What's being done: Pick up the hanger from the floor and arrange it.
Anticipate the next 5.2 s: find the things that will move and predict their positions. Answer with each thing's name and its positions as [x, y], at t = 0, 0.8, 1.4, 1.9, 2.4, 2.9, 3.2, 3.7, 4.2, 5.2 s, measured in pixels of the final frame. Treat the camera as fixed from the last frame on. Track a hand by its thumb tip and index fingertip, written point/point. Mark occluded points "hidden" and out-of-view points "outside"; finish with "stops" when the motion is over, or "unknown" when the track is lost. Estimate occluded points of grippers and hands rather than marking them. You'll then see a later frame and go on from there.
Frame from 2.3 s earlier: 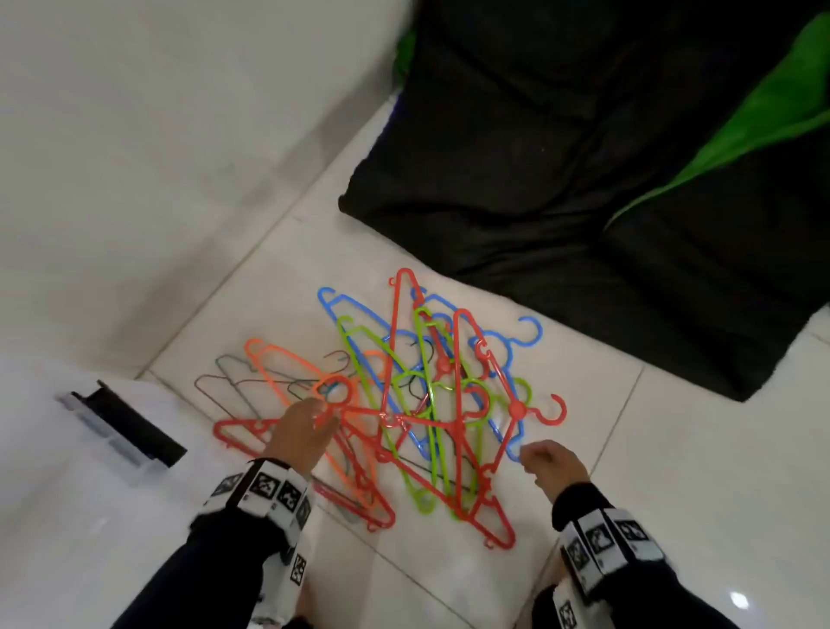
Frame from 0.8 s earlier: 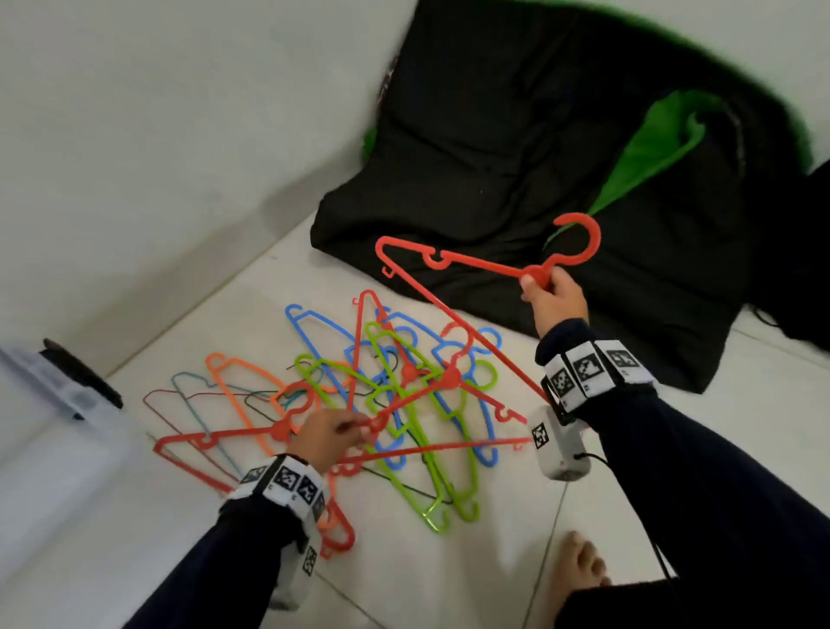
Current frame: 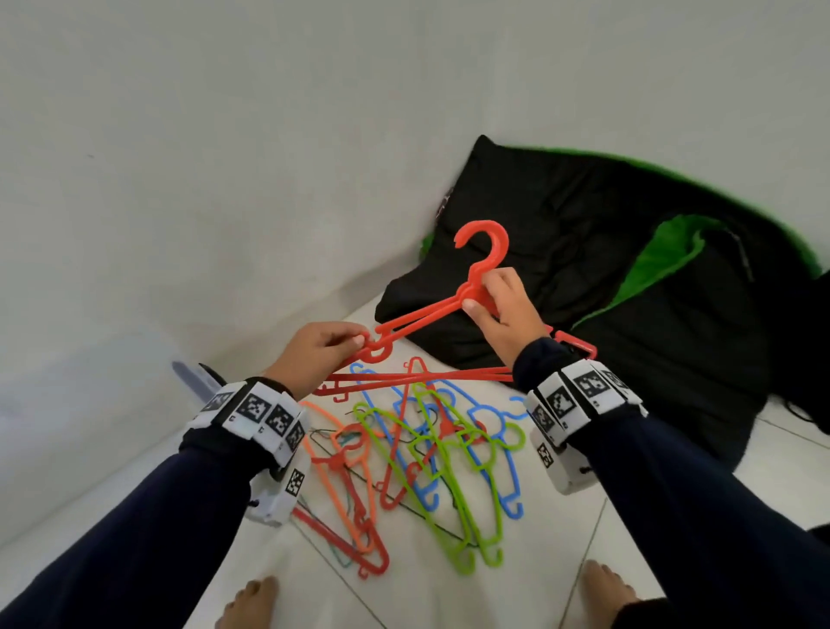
red plastic hanger: [463, 333] [445, 370] [412, 371] [401, 365] [425, 355] [438, 374] [438, 385] [430, 393] [397, 387] [429, 372]
red plastic hanger: [456, 340] [442, 370] [412, 369] [403, 364] [425, 357] [438, 375] [438, 386] [434, 396] [398, 386] [430, 375]
lime green plastic hanger: [469, 467] [469, 467] [469, 460] [491, 427] [428, 406] [442, 399] [456, 397] [444, 406] [408, 391] [435, 379]
lime green plastic hanger: [425, 477] [425, 477] [425, 477] [425, 477] [425, 477] [425, 477] [425, 477] [425, 477] [428, 478] [449, 414]
left hand: [363, 337]/[376, 341] [372, 378]/[376, 380] [362, 386]/[363, 390] [352, 383]/[352, 386] [367, 370]/[364, 369] [377, 382]/[377, 382] [376, 387]/[381, 392] [375, 402]/[374, 404] [354, 403]/[354, 407] [367, 378]/[366, 383]
right hand: [466, 299]/[466, 291] [440, 340]/[448, 328] [486, 460]/[501, 470] [511, 424]/[512, 421] [451, 386]/[448, 385] [467, 371]/[458, 374] [480, 368]/[473, 374] [471, 378]/[471, 373] [442, 468]/[451, 468] [449, 369]/[443, 372]

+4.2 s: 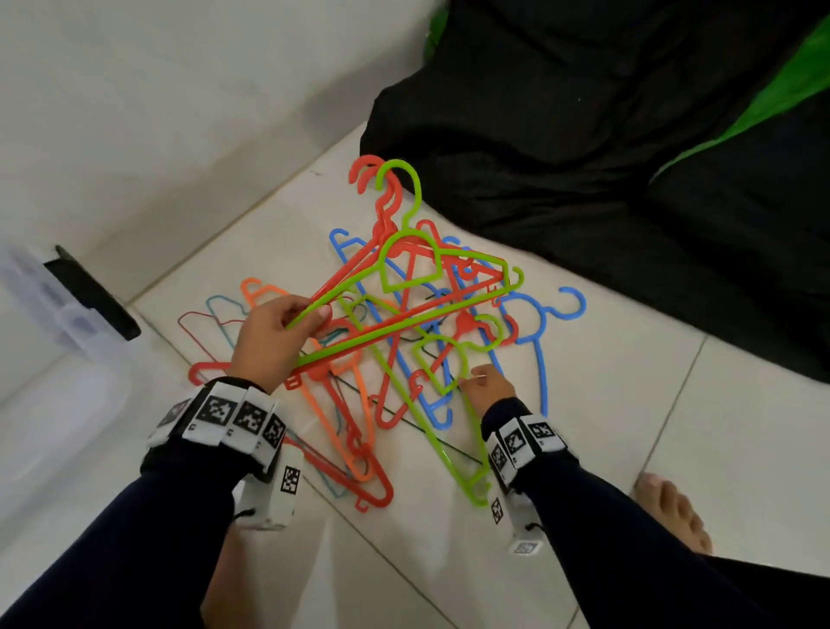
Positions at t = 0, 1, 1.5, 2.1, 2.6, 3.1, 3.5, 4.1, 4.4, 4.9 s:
red plastic hanger: [396, 275] [456, 275] [468, 303] [486, 306] [424, 314] [445, 337] [454, 320] [381, 278] [345, 264] [316, 228]
red plastic hanger: [398, 281] [463, 284] [474, 311] [489, 317] [429, 323] [450, 348] [457, 327] [386, 284] [353, 269] [325, 237]
lime green plastic hanger: [414, 284] [468, 288] [491, 314] [498, 324] [433, 331] [453, 358] [465, 341] [391, 297] [363, 280] [333, 257]
lime green plastic hanger: [438, 380] [488, 343] [509, 338] [509, 338] [442, 342] [465, 369] [475, 351] [397, 304] [368, 286] [339, 262]
red plastic hanger: [431, 324] [431, 324] [431, 324] [431, 324] [431, 324] [431, 324] [431, 324] [431, 324] [431, 326] [536, 318]
left hand: [327, 308]/[328, 316] [335, 293]/[338, 297] [361, 319]/[362, 318] [400, 336]/[384, 316] [337, 342]/[322, 333] [339, 354]/[341, 350] [356, 349]/[356, 342] [322, 317]/[309, 311] [295, 310]/[287, 309] [266, 294]/[254, 290]
right hand: [459, 379]/[470, 374] [499, 270]/[484, 272] [534, 273]/[518, 273] [513, 270]/[531, 251] [530, 277]/[540, 256] [504, 309]/[501, 340] [506, 310]/[502, 289] [479, 337]/[478, 331] [435, 348]/[455, 340] [561, 294]/[552, 299]

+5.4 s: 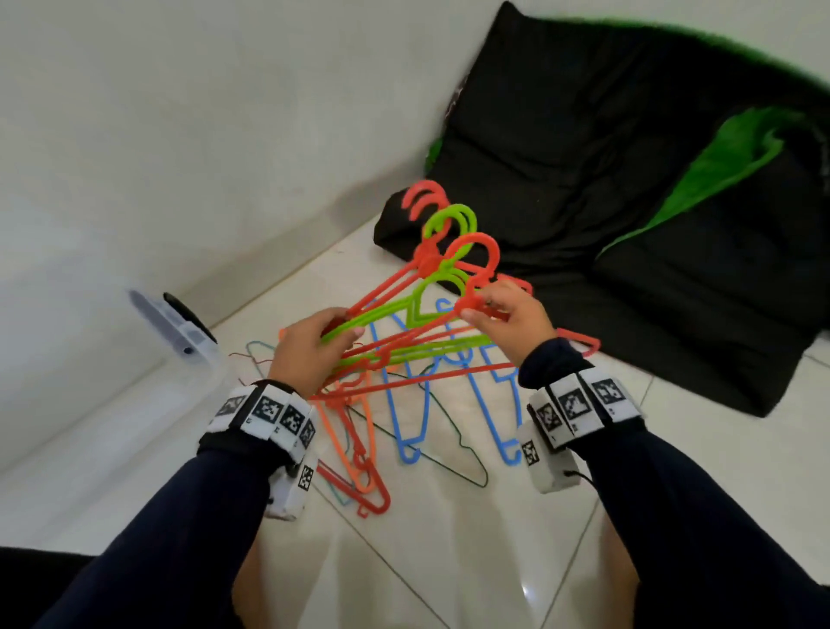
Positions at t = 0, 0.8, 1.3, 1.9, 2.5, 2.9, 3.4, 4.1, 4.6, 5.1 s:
red plastic hanger: [425, 301] [446, 319] [389, 300] [365, 293] [377, 284] [420, 307] [427, 327] [408, 325] [421, 352] [412, 358]
red plastic hanger: [429, 306] [451, 325] [393, 305] [371, 298] [383, 290] [424, 312] [431, 331] [411, 329] [425, 356] [415, 362]
lime green plastic hanger: [433, 320] [455, 343] [396, 318] [380, 310] [390, 315] [435, 353] [451, 373] [419, 370] [427, 393] [430, 396]
lime green plastic hanger: [438, 326] [460, 347] [399, 321] [382, 313] [394, 319] [441, 357] [456, 377] [424, 375] [432, 398] [435, 401]
red plastic hanger: [463, 340] [464, 335] [404, 311] [382, 301] [397, 296] [439, 317] [449, 332] [426, 331] [441, 359] [432, 364]
blue plastic hanger: [406, 376] [406, 376] [406, 376] [418, 371] [460, 348] [456, 352] [464, 363] [429, 361] [435, 388] [435, 390]
left hand: [364, 328]/[355, 317] [399, 356]/[385, 332] [352, 333]/[334, 319] [342, 335]/[325, 326] [330, 328]/[310, 311] [352, 351]/[346, 335] [370, 359]/[366, 350] [340, 377]/[338, 347] [343, 384]/[344, 359] [358, 383]/[344, 374]
right hand: [461, 311]/[465, 302] [471, 300]/[469, 293] [460, 367]/[465, 366] [432, 379]/[437, 381] [490, 324]/[489, 328] [471, 307]/[463, 300] [477, 316]/[476, 302] [467, 333]/[495, 286] [456, 376]/[466, 359] [437, 371]/[440, 350]

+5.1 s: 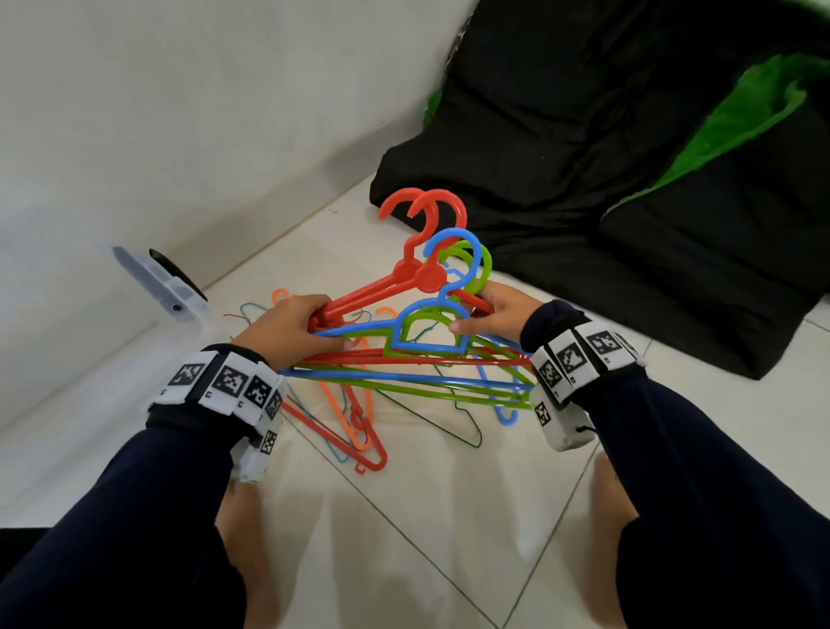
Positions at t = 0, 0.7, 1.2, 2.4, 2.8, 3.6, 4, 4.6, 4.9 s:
red plastic hanger: [409, 315] [414, 310] [416, 306] [413, 315] [411, 337] [393, 306] [372, 280] [351, 264] [350, 240]
red plastic hanger: [411, 319] [417, 312] [418, 308] [416, 317] [414, 340] [395, 308] [373, 283] [354, 266] [354, 243]
lime green plastic hanger: [427, 354] [441, 336] [433, 314] [422, 336] [420, 367] [406, 330] [388, 297] [372, 286] [374, 268]
lime green plastic hanger: [432, 359] [445, 340] [436, 319] [425, 339] [423, 370] [409, 333] [390, 300] [376, 290] [379, 273]
red plastic hanger: [429, 322] [433, 315] [434, 313] [424, 325] [421, 347] [405, 315] [384, 287] [370, 273] [371, 251]
blue plastic hanger: [432, 348] [441, 335] [439, 326] [424, 342] [422, 361] [411, 323] [391, 292] [379, 280] [380, 266]
blue plastic hanger: [493, 349] [493, 349] [493, 349] [493, 349] [493, 349] [493, 349] [492, 341] [521, 343] [541, 306]
left hand: [353, 340]/[338, 331] [366, 342]/[348, 336] [380, 337]/[360, 335] [376, 342]/[364, 330] [373, 362]/[372, 346] [361, 341]/[354, 332] [352, 322]/[347, 316] [334, 316]/[319, 312] [326, 299]/[299, 299]
right hand: [434, 328]/[438, 308] [447, 309]/[451, 283] [426, 288]/[435, 258] [446, 282]/[448, 286] [428, 333]/[433, 318] [507, 326]/[515, 330] [492, 344]/[509, 351] [540, 330]/[541, 336] [567, 275]/[556, 286]

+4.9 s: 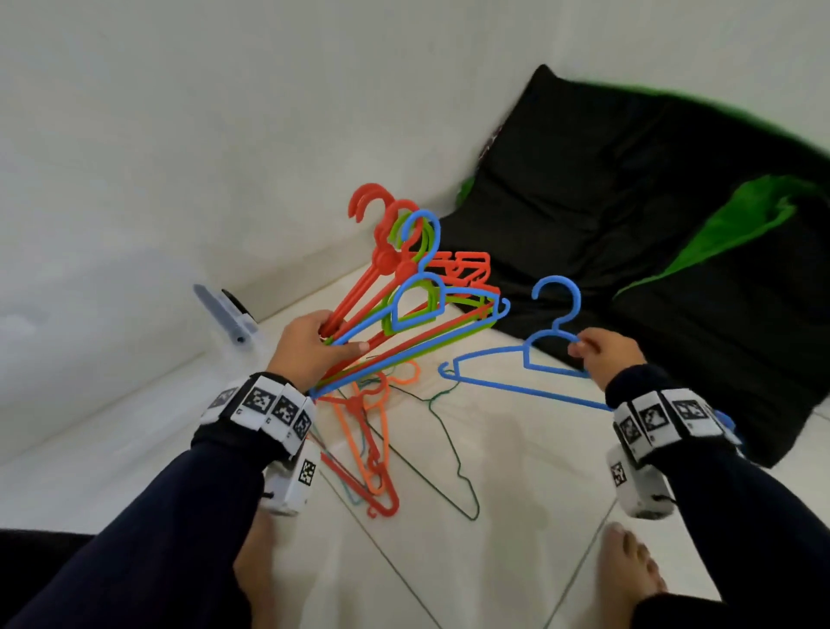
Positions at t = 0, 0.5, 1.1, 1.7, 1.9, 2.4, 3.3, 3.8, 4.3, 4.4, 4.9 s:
red plastic hanger: [397, 297] [422, 315] [425, 326] [378, 272] [380, 258] [396, 266] [463, 325] [439, 323] [440, 332] [448, 332] [458, 331]
red plastic hanger: [399, 300] [424, 317] [428, 329] [382, 276] [383, 262] [399, 270] [467, 329] [444, 328] [444, 337] [453, 338] [463, 337]
lime green plastic hanger: [414, 322] [436, 343] [440, 352] [385, 293] [386, 282] [402, 289] [466, 345] [445, 343] [452, 356] [459, 357] [469, 356]
lime green plastic hanger: [418, 326] [440, 347] [443, 355] [388, 296] [390, 285] [405, 292] [469, 348] [449, 347] [456, 361] [463, 362] [473, 362]
red plastic hanger: [412, 307] [439, 324] [442, 338] [393, 284] [393, 268] [408, 276] [474, 339] [451, 337] [457, 346] [464, 348] [472, 346]
blue plastic hanger: [419, 320] [444, 342] [447, 358] [393, 302] [393, 287] [408, 295] [472, 354] [450, 355] [459, 373] [465, 376] [473, 375]
blue plastic hanger: [554, 370] [473, 367] [457, 366] [398, 306] [398, 291] [413, 299] [475, 359] [453, 360] [463, 379] [469, 381] [478, 380]
red plastic hanger: [345, 438] [345, 438] [345, 438] [345, 438] [345, 434] [416, 442] [467, 479] [482, 460] [488, 385] [495, 385] [489, 375]
orange plastic hanger: [367, 410] [367, 410] [367, 410] [367, 410] [363, 409] [439, 407] [485, 438] stops
dark green wire hanger: [419, 444] [419, 444] [419, 444] [419, 444] [419, 444] [488, 439] [554, 459] stops
teal wire hanger: hidden hidden hidden hidden hidden [408, 423] [482, 458] stops
dark red wire hanger: hidden hidden hidden hidden hidden [413, 411] [480, 457] stops
left hand: [372, 343]/[349, 341] [390, 358]/[363, 356] [400, 382]/[384, 361] [361, 326]/[349, 310] [362, 309]/[351, 295] [377, 316]/[367, 301] [438, 372]/[431, 357] [411, 378]/[404, 360] [399, 391]/[394, 367] [405, 394]/[400, 369] [427, 399]/[413, 361]
right hand: [578, 344]/[567, 353] [478, 325]/[475, 321] [448, 311]/[452, 309] [399, 387]/[403, 380] [342, 443]/[345, 417] [432, 477]/[431, 441] [482, 444]/[493, 447] [498, 434]/[495, 428] [493, 341]/[501, 343] [499, 341]/[508, 341] [490, 332]/[492, 334]

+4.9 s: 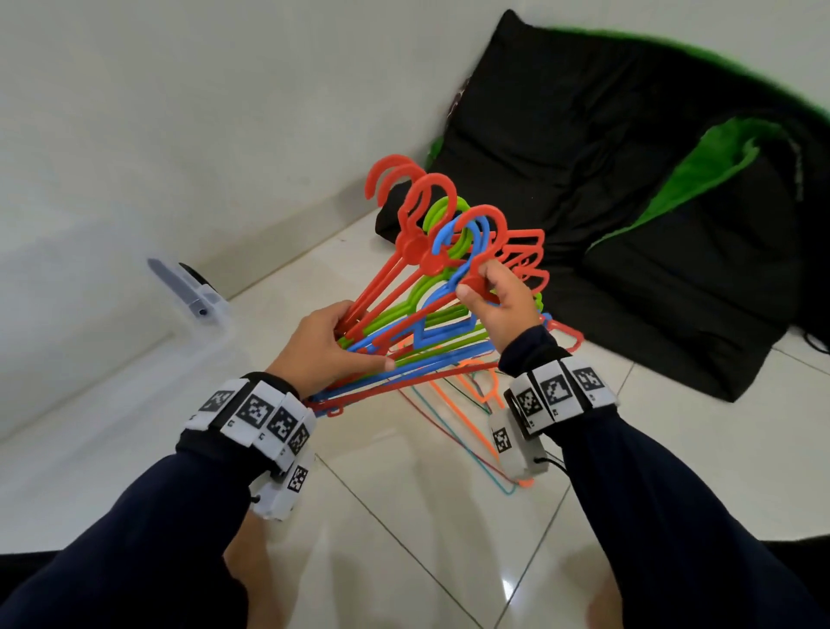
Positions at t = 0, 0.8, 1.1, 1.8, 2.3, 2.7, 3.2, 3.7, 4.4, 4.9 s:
red plastic hanger: [425, 287] [399, 301] [388, 336] [347, 320] [387, 312] [409, 315] [397, 329] [406, 339] [424, 337] [378, 345]
red plastic hanger: [431, 292] [403, 304] [391, 339] [353, 323] [392, 317] [415, 322] [403, 336] [413, 346] [430, 342] [384, 349]
lime green plastic hanger: [438, 311] [410, 320] [399, 353] [361, 345] [396, 336] [421, 341] [407, 351] [419, 358] [441, 358] [392, 361]
lime green plastic hanger: [442, 316] [414, 324] [403, 357] [365, 349] [400, 339] [425, 346] [410, 354] [422, 361] [444, 362] [395, 364]
red plastic hanger: [441, 301] [412, 313] [396, 345] [361, 331] [399, 327] [423, 330] [409, 343] [420, 351] [437, 347] [389, 354]
blue plastic hanger: [444, 329] [417, 332] [405, 356] [365, 352] [400, 350] [425, 354] [413, 365] [423, 368] [448, 360] [401, 365]
blue plastic hanger: [449, 335] [421, 335] [409, 359] [369, 356] [405, 354] [428, 358] [417, 368] [427, 371] [452, 364] [404, 368]
red plastic hanger: [460, 329] [424, 326] [410, 347] [374, 340] [410, 345] [435, 344] [418, 355] [428, 355] [443, 346] [396, 355]
orange plastic hanger: [467, 396] [470, 396] [480, 401] [516, 357] [443, 368] [448, 364] [423, 374] [428, 377] [450, 362] [400, 369]
left hand: [398, 357]/[382, 320] [386, 357]/[376, 335] [375, 384]/[366, 365] [334, 382]/[330, 366] [351, 382]/[349, 361] [394, 389]/[388, 351] [368, 410]/[369, 367] [358, 415]/[366, 371] [381, 383]/[374, 345] [347, 395]/[338, 364]
right hand: [459, 286]/[461, 288] [486, 391]/[499, 396] [501, 390]/[508, 392] [502, 336]/[502, 340] [444, 327]/[441, 326] [437, 317]/[438, 319] [442, 338]/[460, 300] [427, 337]/[440, 311] [448, 324]/[451, 315] [498, 351]/[510, 346]

